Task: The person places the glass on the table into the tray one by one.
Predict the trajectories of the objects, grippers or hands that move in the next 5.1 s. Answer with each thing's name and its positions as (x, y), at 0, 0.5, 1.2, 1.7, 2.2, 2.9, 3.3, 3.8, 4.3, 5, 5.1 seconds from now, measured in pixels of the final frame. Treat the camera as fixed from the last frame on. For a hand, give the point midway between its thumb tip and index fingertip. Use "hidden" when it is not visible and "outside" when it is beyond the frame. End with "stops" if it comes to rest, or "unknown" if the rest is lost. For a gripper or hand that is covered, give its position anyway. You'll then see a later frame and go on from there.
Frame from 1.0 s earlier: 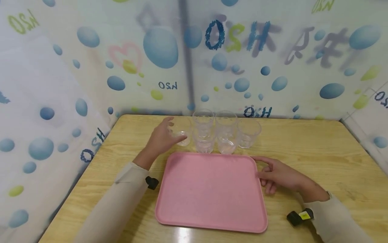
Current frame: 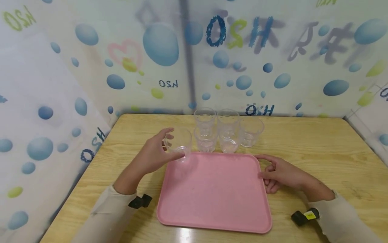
clear glass: (179, 144) (181, 149) (183, 153) (182, 153) (182, 153) (181, 153) (187, 157) stops
left hand: (176, 141) (180, 145) (181, 148) (181, 149) (180, 150) (180, 150) (181, 149) (187, 141) (198, 136) (203, 133) (203, 132)

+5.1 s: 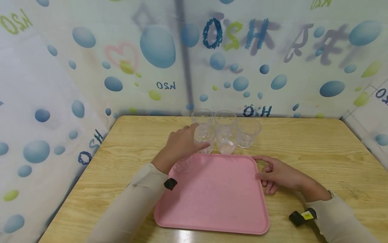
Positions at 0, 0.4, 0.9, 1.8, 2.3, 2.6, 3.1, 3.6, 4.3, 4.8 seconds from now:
clear glass: (204, 141) (204, 140) (204, 140) (204, 135) (205, 138) (206, 142) (202, 157) (192, 171) (178, 181) (174, 182)
left hand: (201, 134) (201, 134) (201, 134) (201, 129) (204, 133) (205, 138) (202, 153) (190, 166) (175, 175) (172, 178)

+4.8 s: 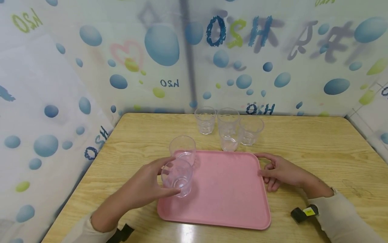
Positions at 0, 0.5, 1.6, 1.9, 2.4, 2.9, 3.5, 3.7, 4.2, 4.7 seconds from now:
left hand: (175, 174) (174, 175) (176, 142) (186, 133) (194, 122) (196, 116) (202, 114) (200, 114) (204, 109) (208, 112)

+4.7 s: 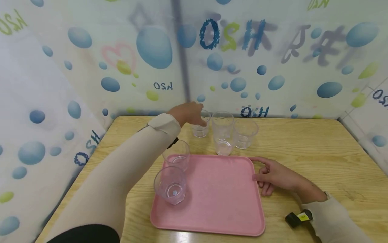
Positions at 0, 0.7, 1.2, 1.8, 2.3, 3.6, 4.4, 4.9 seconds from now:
clear glass: (201, 124) (200, 124) (200, 126) (200, 127) (198, 128) (205, 147) (207, 158) (207, 159)
left hand: (202, 116) (198, 120) (198, 121) (197, 122) (195, 125) (202, 145) (203, 155) (203, 157)

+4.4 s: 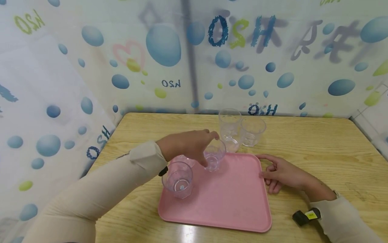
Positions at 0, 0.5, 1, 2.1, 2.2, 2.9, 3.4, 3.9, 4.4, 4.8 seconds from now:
left hand: (210, 152) (211, 153) (213, 151) (169, 140) (170, 144) (178, 148) stops

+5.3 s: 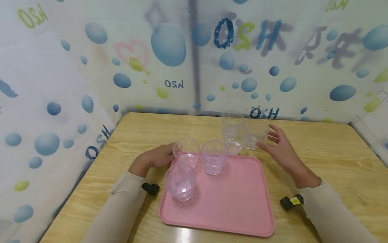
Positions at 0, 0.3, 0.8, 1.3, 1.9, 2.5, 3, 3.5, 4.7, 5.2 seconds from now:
clear glass: (255, 136) (255, 135) (255, 135) (255, 135) (256, 135) (257, 137) (261, 140) (265, 142) (249, 163) (236, 174)

